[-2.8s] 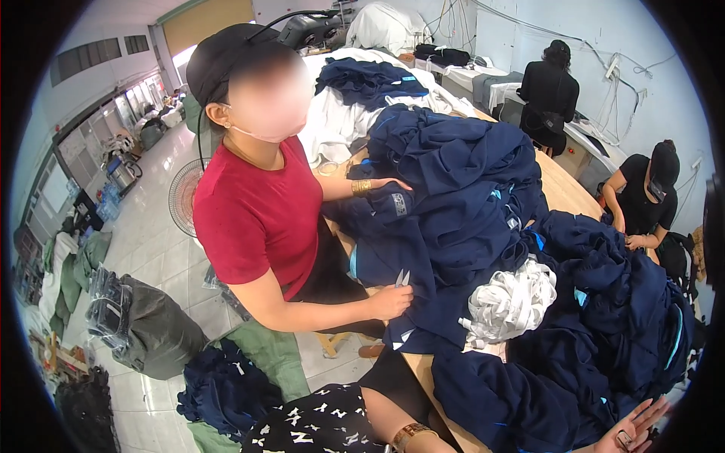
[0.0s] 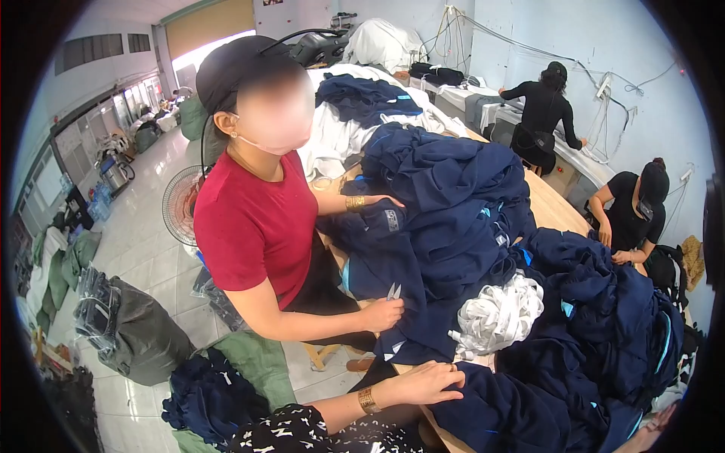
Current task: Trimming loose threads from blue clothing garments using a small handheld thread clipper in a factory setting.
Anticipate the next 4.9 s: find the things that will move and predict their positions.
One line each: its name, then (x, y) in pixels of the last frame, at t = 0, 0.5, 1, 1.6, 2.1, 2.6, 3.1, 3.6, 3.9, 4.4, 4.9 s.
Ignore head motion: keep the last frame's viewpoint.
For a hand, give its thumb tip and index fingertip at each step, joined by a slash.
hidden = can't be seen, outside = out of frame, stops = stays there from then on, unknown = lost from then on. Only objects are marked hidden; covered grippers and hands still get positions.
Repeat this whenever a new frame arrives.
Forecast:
small red thread clipper: hidden (629, 382) (533, 381) (504, 398) (501, 394) (511, 403) (502, 396) (486, 400) (487, 403) (491, 401) (513, 402)
left hand: (460, 396)/(455, 386) (449, 389)/(444, 377) (445, 396)/(440, 384) (331, 363)/(326, 367) (214, 403)/(203, 405) (285, 383)/(265, 382) (349, 395)/(344, 398) (397, 375)/(390, 373) (425, 370)/(429, 363) (429, 366)/(419, 352) (484, 412)/(480, 403)

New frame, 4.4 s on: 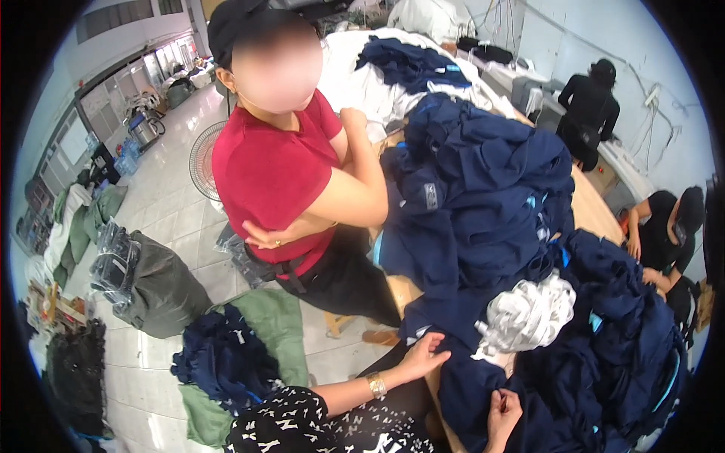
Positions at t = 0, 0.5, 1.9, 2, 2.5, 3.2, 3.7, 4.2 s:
navy garment with bright blue trim: (471, 399) (471, 399) (471, 399) (471, 399) (471, 399) (485, 387) (482, 388) (489, 385)
small red thread clipper: (503, 402) (524, 409) (495, 439) (494, 443) (488, 444) (453, 431) (507, 423) (499, 429)
left hand: (450, 354)/(443, 337) (496, 415)/(494, 405) (453, 340)/(455, 329) (454, 342)/(452, 332) (451, 378)/(419, 387) (453, 332)/(460, 346) (467, 364)/(466, 371) (478, 361)/(486, 364)
right hand: (498, 396)/(500, 400) (510, 398)/(503, 390) (497, 431)/(498, 435) (495, 434)/(496, 440) (490, 424)/(494, 436) (464, 423)/(470, 428) (506, 410)/(508, 421) (496, 410)/(502, 424)

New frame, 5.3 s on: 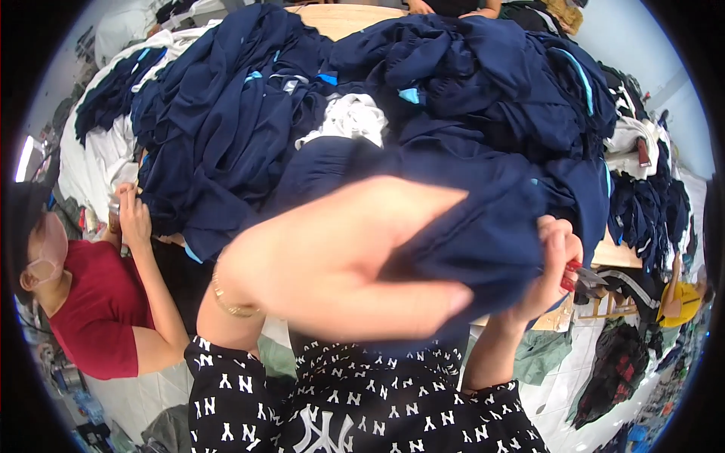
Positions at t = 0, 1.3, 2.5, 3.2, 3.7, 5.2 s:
navy garment with bright blue trim: (442, 226) (360, 245) (358, 246) (369, 235) (276, 298) (327, 293)
small red thread clipper: (578, 276) (431, 265) (420, 278) (471, 226) (507, 213) (437, 242)
left hand: (440, 290)/(465, 244) (372, 253)/(375, 245) (382, 252)/(379, 243) (392, 255)/(350, 222) (172, 302)/(166, 240) (290, 307)/(294, 275)
right hand: (549, 232)/(541, 255) (399, 249)/(424, 263) (398, 257)/(415, 268) (418, 224)/(451, 239) (460, 206)/(481, 235) (389, 65)/(392, 52)

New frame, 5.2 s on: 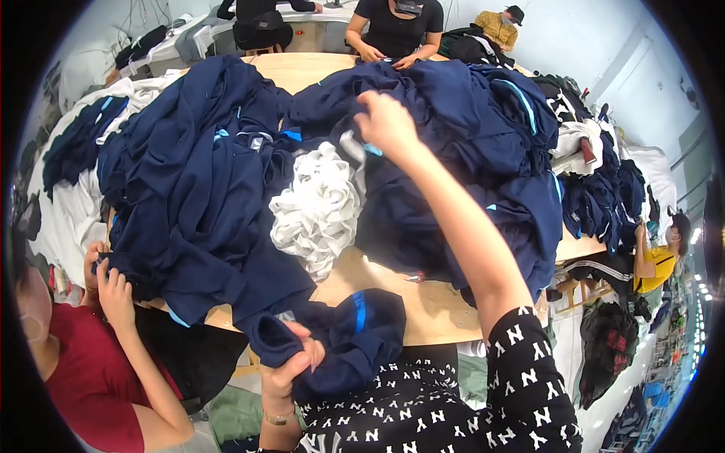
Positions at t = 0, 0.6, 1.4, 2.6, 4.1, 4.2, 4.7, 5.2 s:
navy garment with bright blue trim: (340, 340) (325, 351) (358, 337) (353, 339) (327, 347) (328, 344) (317, 355) (335, 332)
white fabric strip: (353, 147) (335, 93) (381, 292) (369, 277) (408, 304) (410, 297) (416, 305) (408, 304)
left hand: (308, 358)/(305, 328) (274, 372)/(272, 335) (336, 287)/(338, 275) (304, 294)/(309, 281) (405, 305)/(393, 290) (404, 301)/(392, 278) (426, 324)/(414, 309) (394, 347)/(396, 335)
right hand: (364, 118)/(366, 105) (350, 42)/(349, 48) (401, 294)/(390, 292) (395, 261)/(380, 263) (404, 298)/(402, 293) (408, 290)/(405, 286) (421, 300)/(417, 300) (376, 328)/(359, 326)

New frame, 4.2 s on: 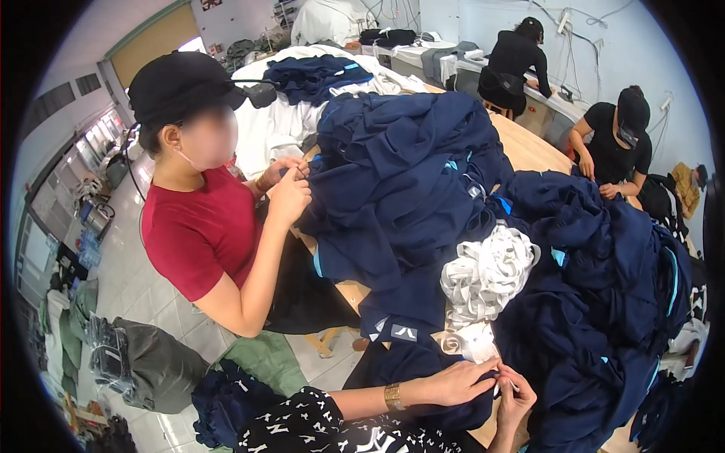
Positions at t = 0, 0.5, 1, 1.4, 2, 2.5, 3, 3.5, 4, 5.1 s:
navy garment with bright blue trim: (413, 371) (396, 373) (444, 370) (456, 379) (475, 393) (479, 387) (456, 378) (437, 392) (423, 394) (483, 393)
white fabric strip: (498, 383) (501, 390) (495, 385) (491, 382) (485, 377) (487, 377) (476, 356) (489, 352) (480, 355) (492, 359)
left hand: (494, 381)/(498, 360) (495, 408)/(495, 393) (455, 410)/(464, 404) (472, 384)/(474, 372) (476, 399)/(490, 374) (456, 372)/(455, 373) (438, 339)/(433, 354) (477, 340)/(463, 344) (489, 378)/(480, 373) (487, 384)/(493, 366)
right hand: (501, 377)/(501, 372) (508, 387)/(506, 385) (460, 385)/(447, 376) (478, 369)/(486, 365) (481, 381)/(482, 378) (534, 360)/(525, 370) (523, 332)/(522, 343) (526, 319)/(529, 324) (479, 327)/(491, 308) (493, 383)/(500, 380)

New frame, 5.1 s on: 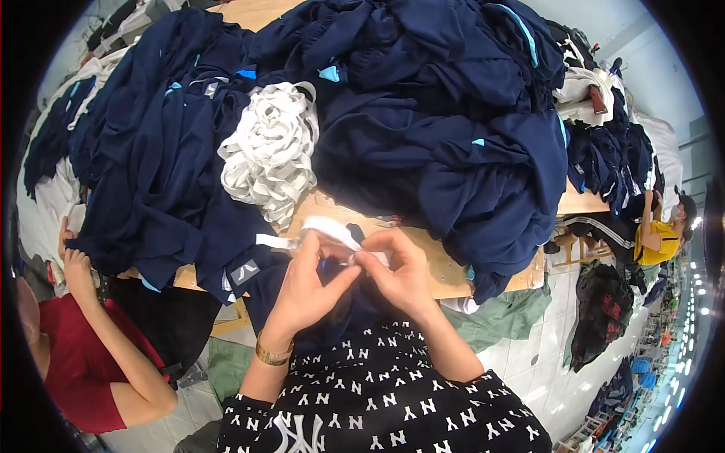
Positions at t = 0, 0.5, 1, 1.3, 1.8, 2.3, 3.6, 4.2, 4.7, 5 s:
small red thread clipper: (387, 220) (387, 220) (387, 220) (387, 220) (387, 220) (387, 220) (398, 248) (396, 267) (392, 275) (392, 272)
white fabric strip: (334, 234) (342, 244) (349, 257) (349, 267) (341, 268) (343, 277) (365, 256) (369, 263) (374, 274) (372, 269)
left hand: (351, 263)/(340, 241) (351, 268)/(345, 261) (350, 281)/(351, 273) (346, 293)/(340, 291) (336, 291)/(341, 288) (338, 292)/(336, 289) (363, 265)/(370, 241) (369, 278)/(375, 238) (374, 285)/(388, 249) (373, 284)/(386, 246)
right hand: (360, 256)/(365, 246) (366, 271)/(363, 258) (364, 275)/(355, 274) (374, 276)/(368, 271) (364, 273)/(368, 282) (364, 267)/(367, 276) (401, 258)/(404, 246) (400, 275)/(398, 267) (389, 280)/(393, 278) (393, 278)/(400, 279)

